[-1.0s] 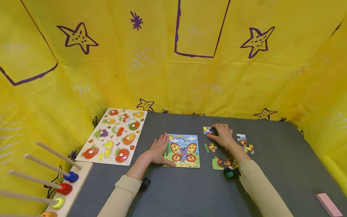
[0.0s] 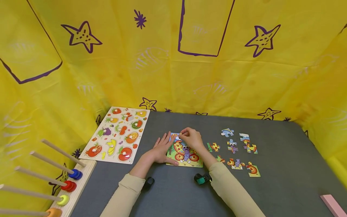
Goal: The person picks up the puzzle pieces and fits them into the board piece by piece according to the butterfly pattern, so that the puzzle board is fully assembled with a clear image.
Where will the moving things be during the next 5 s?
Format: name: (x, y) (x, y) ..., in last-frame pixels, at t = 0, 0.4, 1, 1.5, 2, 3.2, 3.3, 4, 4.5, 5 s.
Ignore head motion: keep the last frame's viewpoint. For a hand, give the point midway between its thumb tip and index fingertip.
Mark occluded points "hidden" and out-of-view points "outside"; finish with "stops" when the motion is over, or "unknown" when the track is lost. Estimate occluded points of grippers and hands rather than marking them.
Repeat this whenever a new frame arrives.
rainbow sky puzzle piece: (227, 133) (227, 133) (227, 133) (227, 133) (227, 133) (226, 131) (225, 131) (225, 132) (210, 132) (186, 139)
right hand: (179, 135) (177, 139) (177, 141) (178, 140) (189, 135) (226, 132) (226, 132) (225, 132) (211, 128) (189, 136)

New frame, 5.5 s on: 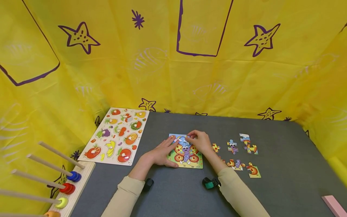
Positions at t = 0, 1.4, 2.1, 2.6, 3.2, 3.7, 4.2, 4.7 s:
cloud corner puzzle piece: (245, 137) (245, 137) (245, 137) (245, 137) (245, 138) (240, 135) (209, 137) (195, 139)
right hand: (185, 138) (184, 141) (187, 140) (219, 136) (246, 138) (244, 132) (210, 134) (196, 138)

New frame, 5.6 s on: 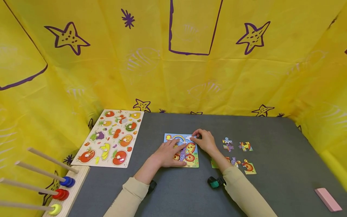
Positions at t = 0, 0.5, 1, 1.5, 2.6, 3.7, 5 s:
wing and bush puzzle piece: (209, 146) (209, 146) (209, 146) (209, 146) (187, 148) (170, 147) (171, 145)
left hand: (184, 155) (185, 153) (185, 153) (169, 154) (165, 157) (165, 158) (170, 158)
right hand: (190, 138) (188, 142) (199, 137) (209, 146) (189, 145) (173, 146) (189, 143)

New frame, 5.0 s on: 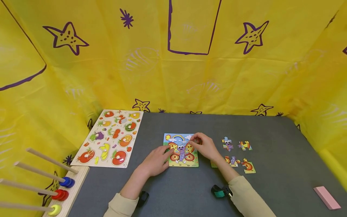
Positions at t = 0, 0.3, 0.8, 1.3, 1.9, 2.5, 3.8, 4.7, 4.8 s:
butterfly face puzzle piece: (227, 143) (227, 143) (227, 143) (227, 142) (224, 142) (191, 146) (181, 147) stops
right hand: (189, 143) (213, 142) (226, 144) (226, 145) (224, 140) (191, 143) (180, 147) (182, 145) (184, 144)

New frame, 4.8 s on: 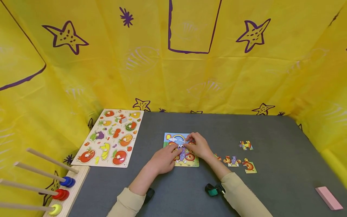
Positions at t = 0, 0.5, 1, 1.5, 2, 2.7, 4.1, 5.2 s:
yellow spotted wing puzzle piece: (246, 145) (246, 145) (246, 145) (238, 145) (204, 146) (191, 147) stops
green grass corner puzzle piece: (218, 158) (218, 158) (218, 158) (218, 158) (218, 158) (218, 158) (218, 158) (199, 156)
left hand: (176, 156) (177, 156) (177, 156) (177, 156) (176, 155) (177, 155) (177, 155) (168, 174)
right hand: (184, 144) (221, 141) (247, 145) (243, 141) (206, 143) (191, 146) (206, 149) (201, 155)

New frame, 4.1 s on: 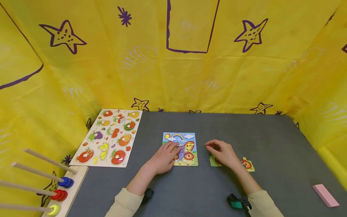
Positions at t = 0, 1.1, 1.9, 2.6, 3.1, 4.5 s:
green grass corner puzzle piece: (215, 162) (198, 156) (170, 158) (168, 157) (169, 158) (172, 158)
left hand: (176, 154) (167, 173) (166, 172) (166, 172) (167, 171) (169, 168)
right hand: (205, 148) (199, 155) (170, 154) (169, 155) (169, 153) (233, 162)

